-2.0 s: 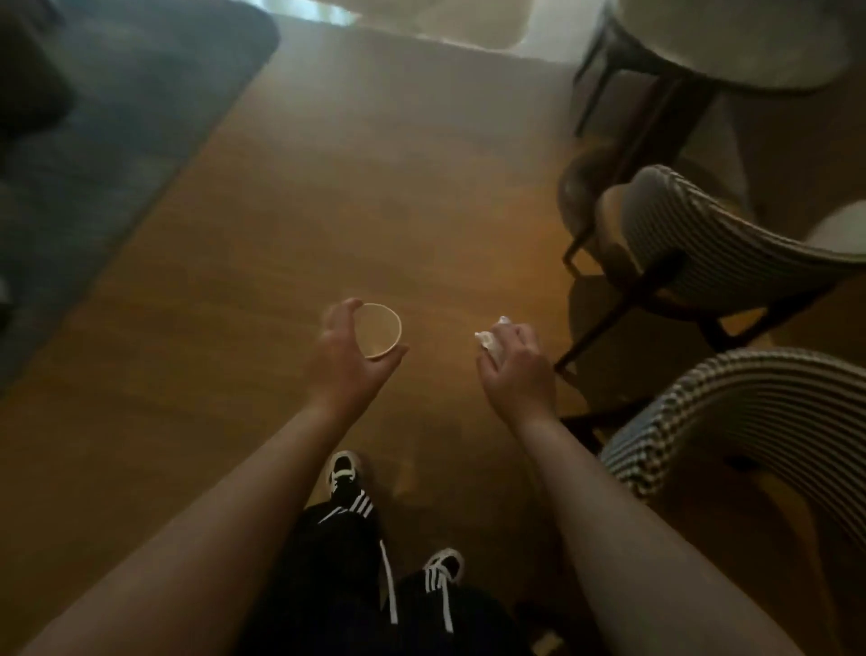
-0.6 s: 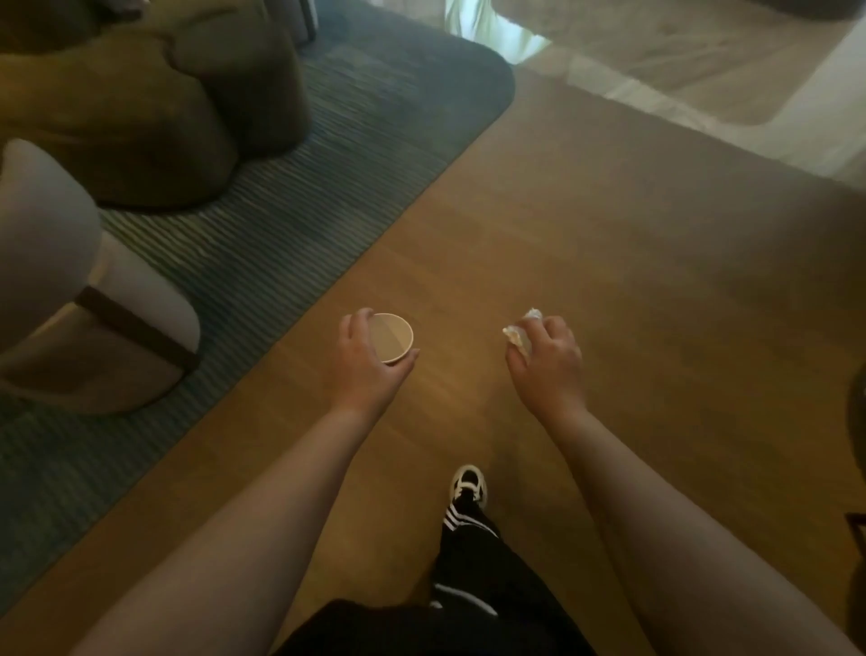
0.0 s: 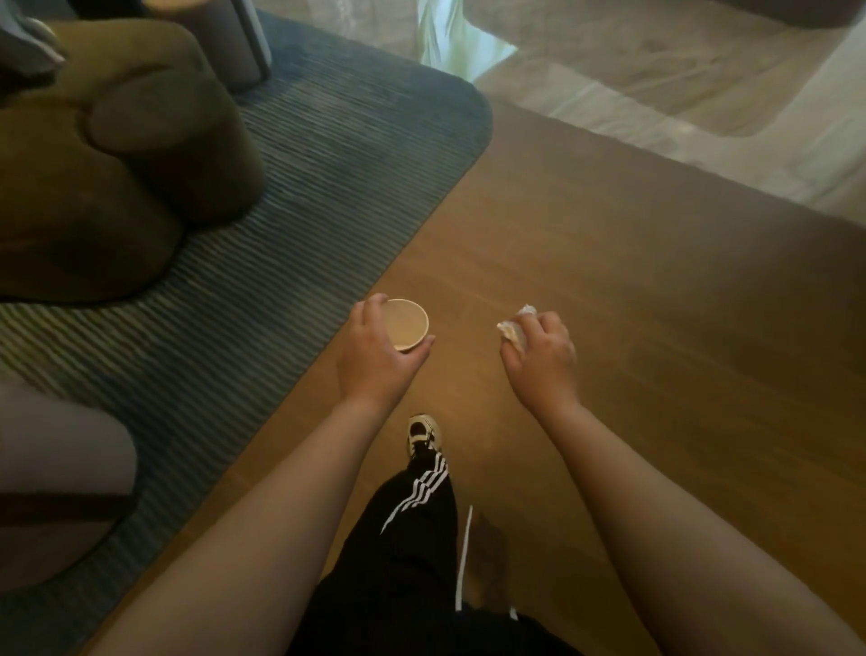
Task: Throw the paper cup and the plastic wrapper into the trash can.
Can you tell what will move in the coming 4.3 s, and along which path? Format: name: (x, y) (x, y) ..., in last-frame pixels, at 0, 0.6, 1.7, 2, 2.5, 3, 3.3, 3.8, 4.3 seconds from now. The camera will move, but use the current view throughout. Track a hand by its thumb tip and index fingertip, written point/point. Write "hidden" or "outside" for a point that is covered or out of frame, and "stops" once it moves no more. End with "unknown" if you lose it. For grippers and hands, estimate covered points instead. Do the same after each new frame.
red paper cup: (403, 326) (438, 151) outside outside outside outside outside outside outside
crumpled plastic wrapper: (513, 329) (527, 116) outside outside outside outside outside outside outside
left hand: (431, 334)/(385, 297) (461, 91)/(433, 68) outside outside outside outside outside outside outside
right hand: (505, 338)/(512, 323) (519, 100)/(523, 95) outside outside outside outside outside outside outside

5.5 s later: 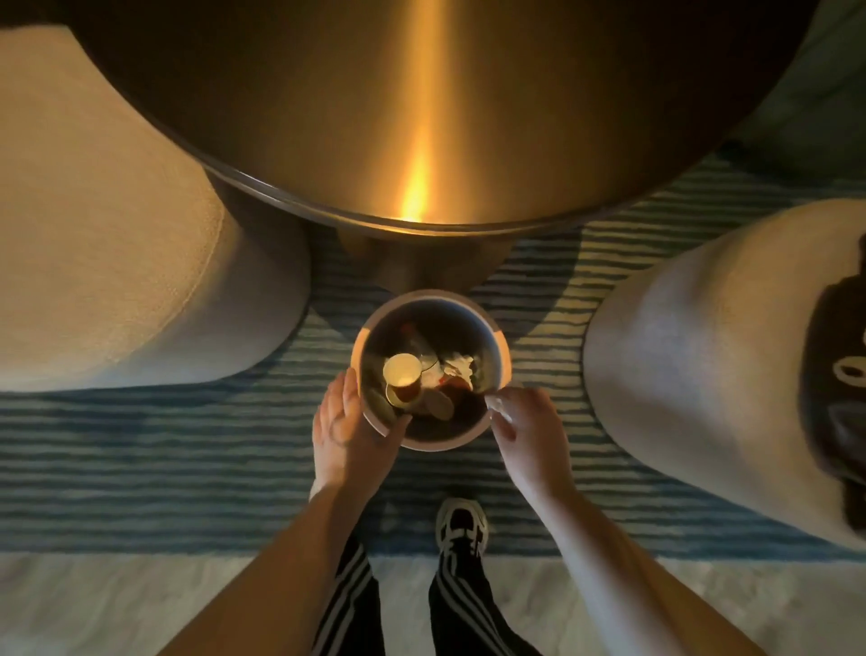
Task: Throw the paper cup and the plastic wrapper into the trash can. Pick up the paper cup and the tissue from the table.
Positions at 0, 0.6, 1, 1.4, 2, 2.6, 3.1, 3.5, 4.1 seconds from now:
crumpled plastic wrapper: (494, 403) (446, 366) (446, 366) hidden hidden hidden hidden hidden hidden
left hand: (408, 420)/(354, 368) (377, 425)/(328, 383) (184, 582)/(60, 502) unknown
right hand: (492, 413)/(489, 398) (439, 385)/(471, 332) (392, 472)/(427, 361) unknown

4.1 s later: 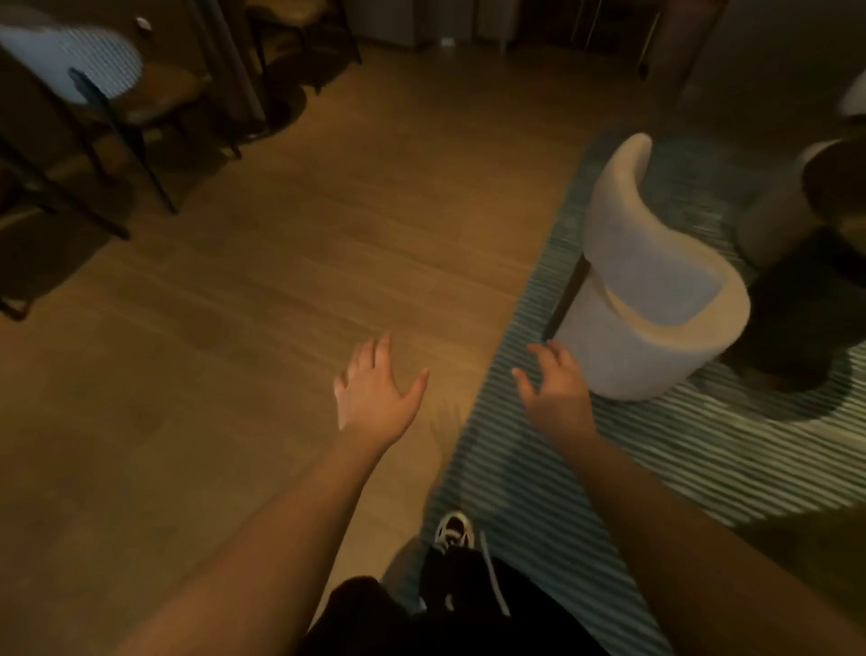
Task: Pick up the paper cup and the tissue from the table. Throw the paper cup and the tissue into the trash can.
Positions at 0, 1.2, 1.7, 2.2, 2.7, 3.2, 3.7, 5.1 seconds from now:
left hand: (423, 367)/(384, 331) (498, 4)/outside outside outside outside outside outside outside
right hand: (518, 371)/(532, 348) (533, 26)/(544, 25) outside outside outside unknown

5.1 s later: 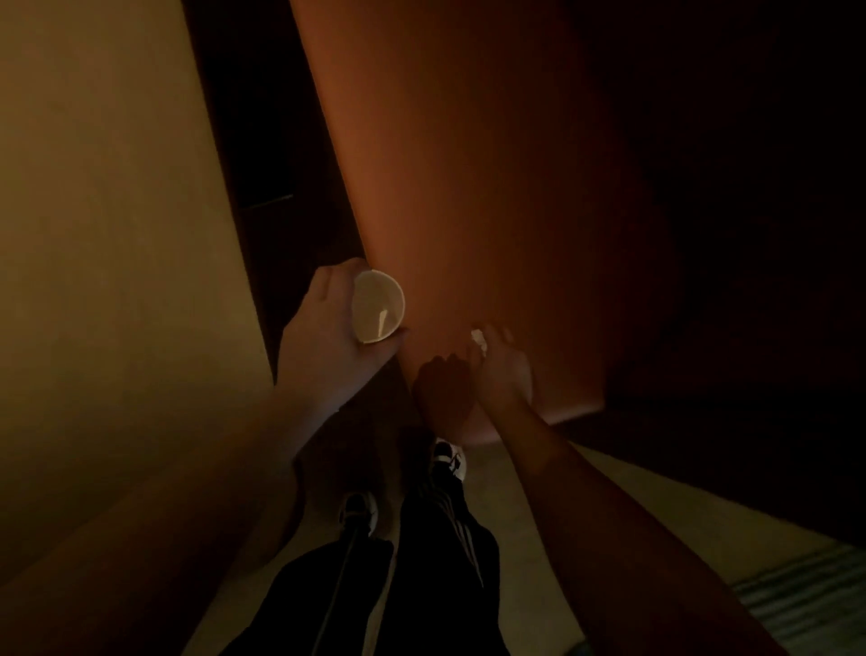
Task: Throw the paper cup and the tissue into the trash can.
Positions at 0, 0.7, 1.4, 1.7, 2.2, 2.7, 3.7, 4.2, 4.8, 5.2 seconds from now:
red paper cup: (375, 306) outside outside outside hidden hidden hidden hidden hidden hidden
small white tissue: (479, 339) outside outside hidden hidden hidden hidden hidden hidden hidden
left hand: (410, 330)/(366, 263) outside unknown
right hand: (476, 341)/(473, 321) outside outside unknown

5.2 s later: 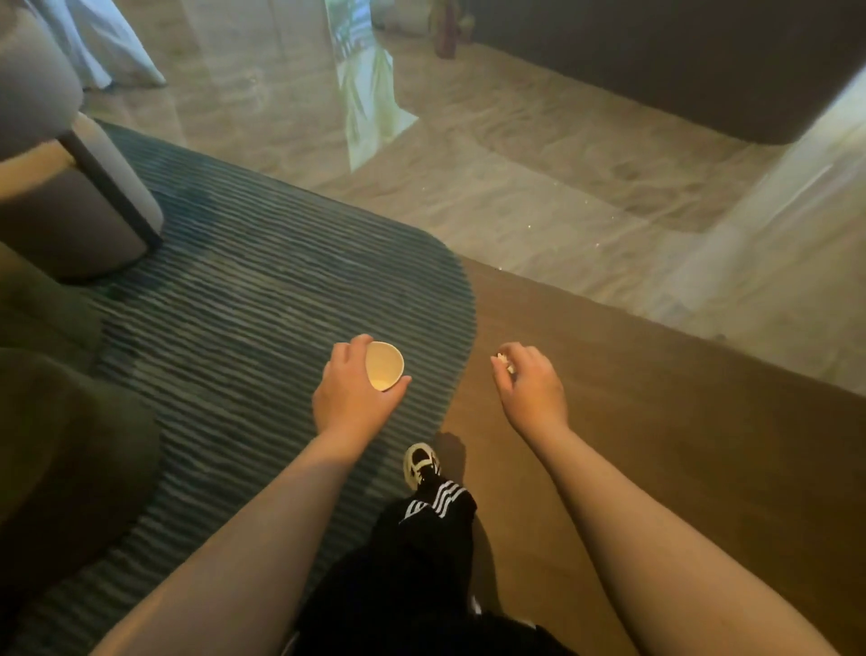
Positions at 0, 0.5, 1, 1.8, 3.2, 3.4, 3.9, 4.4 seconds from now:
red paper cup: (382, 365) (381, 148) (343, 23) outside outside outside outside outside
small white tissue: (506, 363) (457, 139) (398, 7) outside outside outside outside outside
left hand: (408, 376)/(369, 339) (400, 155)/(371, 137) (360, 27)/(334, 14) outside outside outside outside outside
right hand: (494, 358)/(494, 355) (450, 134)/(452, 142) (395, 4)/(396, 12) outside outside outside outside outside

